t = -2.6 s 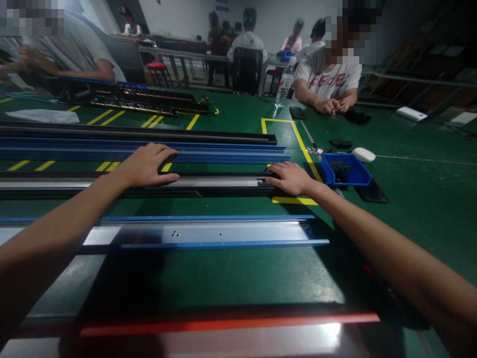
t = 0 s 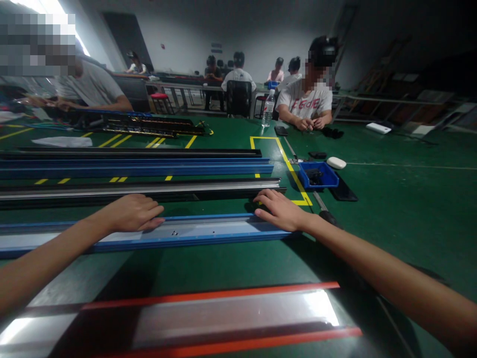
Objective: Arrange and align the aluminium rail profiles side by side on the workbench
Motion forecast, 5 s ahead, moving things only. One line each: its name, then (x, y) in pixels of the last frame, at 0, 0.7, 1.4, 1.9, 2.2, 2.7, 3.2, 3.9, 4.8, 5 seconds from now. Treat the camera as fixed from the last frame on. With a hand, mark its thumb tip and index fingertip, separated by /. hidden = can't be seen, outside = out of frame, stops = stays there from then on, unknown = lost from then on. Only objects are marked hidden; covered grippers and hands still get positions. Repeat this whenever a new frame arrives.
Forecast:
blue-edged aluminium rail: (144, 234) (142, 234) (144, 231) (144, 231) (143, 231) (144, 229) (144, 228) (144, 228) (148, 221) (149, 221)
left hand: (163, 217)/(155, 217) (163, 217)/(153, 216) (164, 214)/(154, 213) (165, 214)/(154, 212) (165, 214)/(154, 212) (165, 214)/(152, 215) (167, 212)/(154, 213) (167, 211)/(155, 213) (171, 207)/(158, 206) (170, 207)/(158, 207)
right hand: (255, 212)/(253, 204) (254, 212)/(253, 203) (255, 209)/(253, 202) (254, 209)/(253, 202) (254, 209)/(253, 203) (254, 208)/(253, 202) (254, 208)/(254, 203) (254, 208)/(255, 205) (257, 203)/(257, 190) (258, 202)/(258, 194)

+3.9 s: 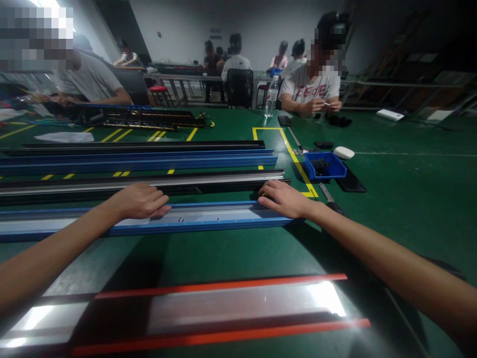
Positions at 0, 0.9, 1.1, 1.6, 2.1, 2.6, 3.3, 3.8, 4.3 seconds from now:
blue-edged aluminium rail: (148, 221) (153, 214) (153, 213) (155, 213) (155, 212) (153, 214) (156, 208) (158, 203) (160, 197)
right hand: (258, 200)/(259, 197) (261, 195)/(261, 182) (262, 194)/(262, 186) (262, 193)/(262, 187) (263, 194)/(264, 191) (263, 194)/(261, 183) stops

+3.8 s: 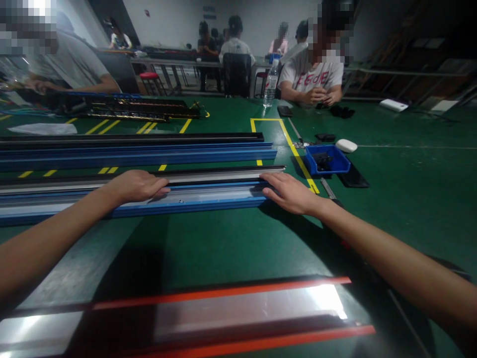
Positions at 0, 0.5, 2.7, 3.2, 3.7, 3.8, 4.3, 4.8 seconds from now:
blue-edged aluminium rail: (148, 203) (145, 199) (132, 199) stops
red-edged aluminium rail: (186, 322) (186, 322) hidden (118, 262) (85, 265) (83, 268) (97, 265) (88, 268)
black plastic end cap: hidden hidden hidden (320, 158) (280, 180) (261, 210) (254, 234) (257, 235)
left hand: (168, 192)/(158, 189) (200, 203)/(192, 197) unknown
right hand: (263, 191)/(258, 177) (260, 201)/(258, 177) (342, 144)/(338, 142) (324, 158)/(320, 159) (291, 179)/(288, 181) (274, 209)/(270, 212) (271, 243)/(258, 231) (268, 252)/(268, 237)

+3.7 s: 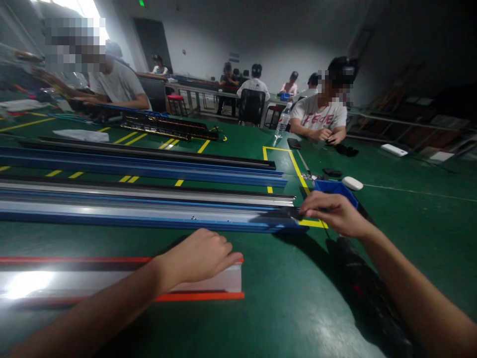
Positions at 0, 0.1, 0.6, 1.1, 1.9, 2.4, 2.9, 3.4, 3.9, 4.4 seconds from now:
red-edged aluminium rail: (101, 278) (98, 281) (114, 279) (105, 282) (102, 281) (105, 279) (110, 278) (110, 278) (97, 279) (79, 283)
black plastic end cap: (294, 213) (275, 241) (264, 266) (266, 266) (278, 256) (282, 265) (281, 265) (281, 256) (274, 263) (258, 275)
right hand: (305, 214)/(301, 215) (288, 242)/(283, 245) (281, 278)/(268, 263) (277, 288)/(276, 270) (275, 245)/(280, 251) (281, 269)/(284, 262) (281, 264)/(283, 263) (289, 268)/(290, 257) (288, 286)/(291, 278) (268, 293)/(269, 301)

